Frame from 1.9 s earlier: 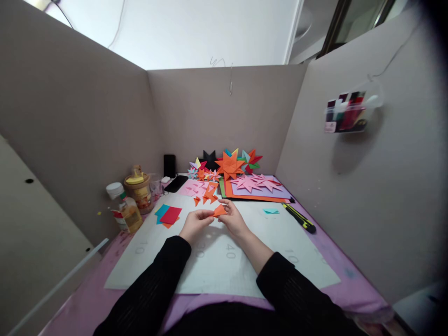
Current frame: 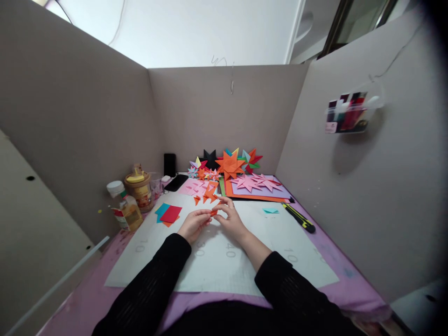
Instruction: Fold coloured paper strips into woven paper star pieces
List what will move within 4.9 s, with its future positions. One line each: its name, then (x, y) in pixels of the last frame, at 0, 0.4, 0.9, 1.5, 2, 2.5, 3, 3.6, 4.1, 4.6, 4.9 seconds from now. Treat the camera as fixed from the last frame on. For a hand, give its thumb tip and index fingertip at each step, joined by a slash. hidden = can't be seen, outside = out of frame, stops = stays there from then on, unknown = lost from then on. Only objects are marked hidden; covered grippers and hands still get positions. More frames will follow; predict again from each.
small orange folded paper piece: (214, 212) (214, 212) (215, 212) (215, 212) (216, 211) (214, 213) (222, 210) (221, 209) (226, 208) (218, 211) (217, 214)
right hand: (216, 216)/(213, 213) (216, 215)/(212, 213) (217, 211)/(216, 212) (215, 215)/(214, 215) (216, 215)/(212, 216) (218, 213)/(215, 215) (219, 210)/(222, 206) (219, 211)/(224, 203) (222, 208)/(227, 202) (220, 211)/(222, 205) (219, 212)/(220, 207)

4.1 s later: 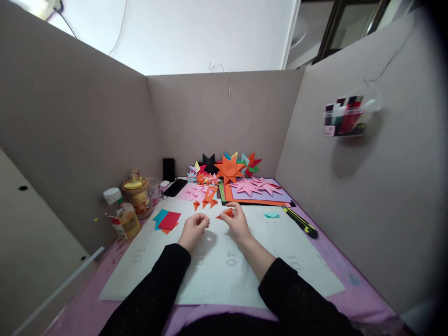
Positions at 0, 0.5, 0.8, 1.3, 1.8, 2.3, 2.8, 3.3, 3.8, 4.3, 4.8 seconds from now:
small orange folded paper piece: (225, 215) (218, 217) (216, 220) (218, 218) (222, 217) (222, 218) (215, 211) (221, 211) (207, 220) (205, 218) (208, 223)
left hand: (211, 220)/(210, 223) (212, 221)/(212, 225) (213, 223)/(214, 225) (214, 223)/(212, 228) (213, 224)/(213, 229) (215, 225)/(214, 229) (210, 218)/(210, 223) (213, 222)/(213, 221) (212, 223)/(209, 214) (207, 218)/(204, 213) (208, 219)/(205, 212)
right hand: (222, 215)/(227, 207) (219, 217)/(222, 211) (219, 219)/(219, 213) (216, 221)/(218, 212) (218, 220)/(222, 209) (218, 220)/(222, 211) (215, 216)/(216, 214) (219, 216)/(219, 214) (214, 225)/(214, 220) (219, 221)/(221, 214) (214, 226)/(216, 230)

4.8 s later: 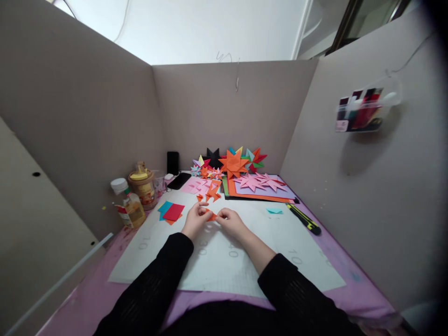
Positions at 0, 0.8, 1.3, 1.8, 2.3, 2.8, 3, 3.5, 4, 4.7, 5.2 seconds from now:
small orange folded paper piece: (211, 216) (210, 207) (213, 210) (214, 219) (214, 214) (216, 212) (217, 211) stops
left hand: (212, 212)/(208, 205) (213, 212)/(211, 215) (214, 213)/(211, 216) (215, 214)/(212, 213) (213, 213)/(209, 211) (212, 214)/(215, 211) (214, 215)/(215, 211) (215, 215)/(216, 211) (215, 213)/(214, 212) (212, 208)/(205, 209) (217, 215)/(214, 207)
right hand: (217, 218)/(219, 222) (214, 217)/(216, 219) (216, 215)/(219, 216) (219, 216)/(220, 212) (219, 217)/(216, 215) (219, 215)/(218, 213) (220, 213)/(220, 211) (221, 212)/(221, 211) (220, 212)/(221, 212) (223, 209)/(229, 206) (222, 210)/(229, 206)

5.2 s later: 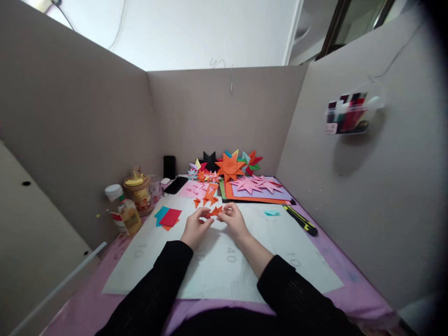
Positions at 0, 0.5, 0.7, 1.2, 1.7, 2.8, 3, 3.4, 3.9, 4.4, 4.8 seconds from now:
small orange folded paper piece: (216, 212) (212, 213) (214, 213) (216, 212) (219, 209) (217, 222) (213, 217) (217, 217) (217, 220) (213, 213) (214, 217)
right hand: (219, 214)/(226, 210) (216, 216)/(218, 212) (215, 216)/(218, 216) (217, 214)/(220, 214) (222, 211)/(229, 208) (218, 216)/(220, 210) (214, 222)/(216, 211) (222, 216)/(217, 208) (218, 214)/(218, 212) stops

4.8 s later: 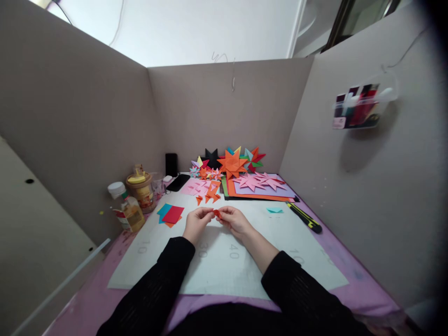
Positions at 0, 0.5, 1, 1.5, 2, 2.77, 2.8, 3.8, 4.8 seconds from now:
left hand: (214, 213)/(214, 210) (216, 215)/(217, 214) stops

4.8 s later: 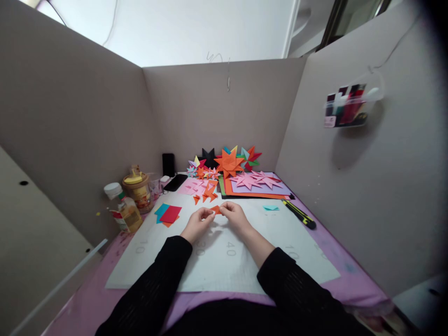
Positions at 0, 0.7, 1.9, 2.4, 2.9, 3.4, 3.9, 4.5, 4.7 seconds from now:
small orange folded paper piece: (216, 210) (212, 217) (213, 213) (209, 219) (212, 215) (211, 212) (217, 210) stops
left hand: (215, 215)/(213, 215) (212, 213)/(211, 216) (205, 209)/(205, 209) (209, 210)/(209, 215) (208, 209)/(208, 211) (215, 216)/(211, 221) (214, 215)/(213, 221) (212, 215)/(212, 211) (211, 214)/(212, 210)
right hand: (221, 208)/(221, 212) (215, 214)/(215, 218) (217, 211)/(221, 208) (212, 218)/(216, 211) (215, 213)/(219, 209) (215, 212)/(218, 209) (220, 206)/(223, 211) stops

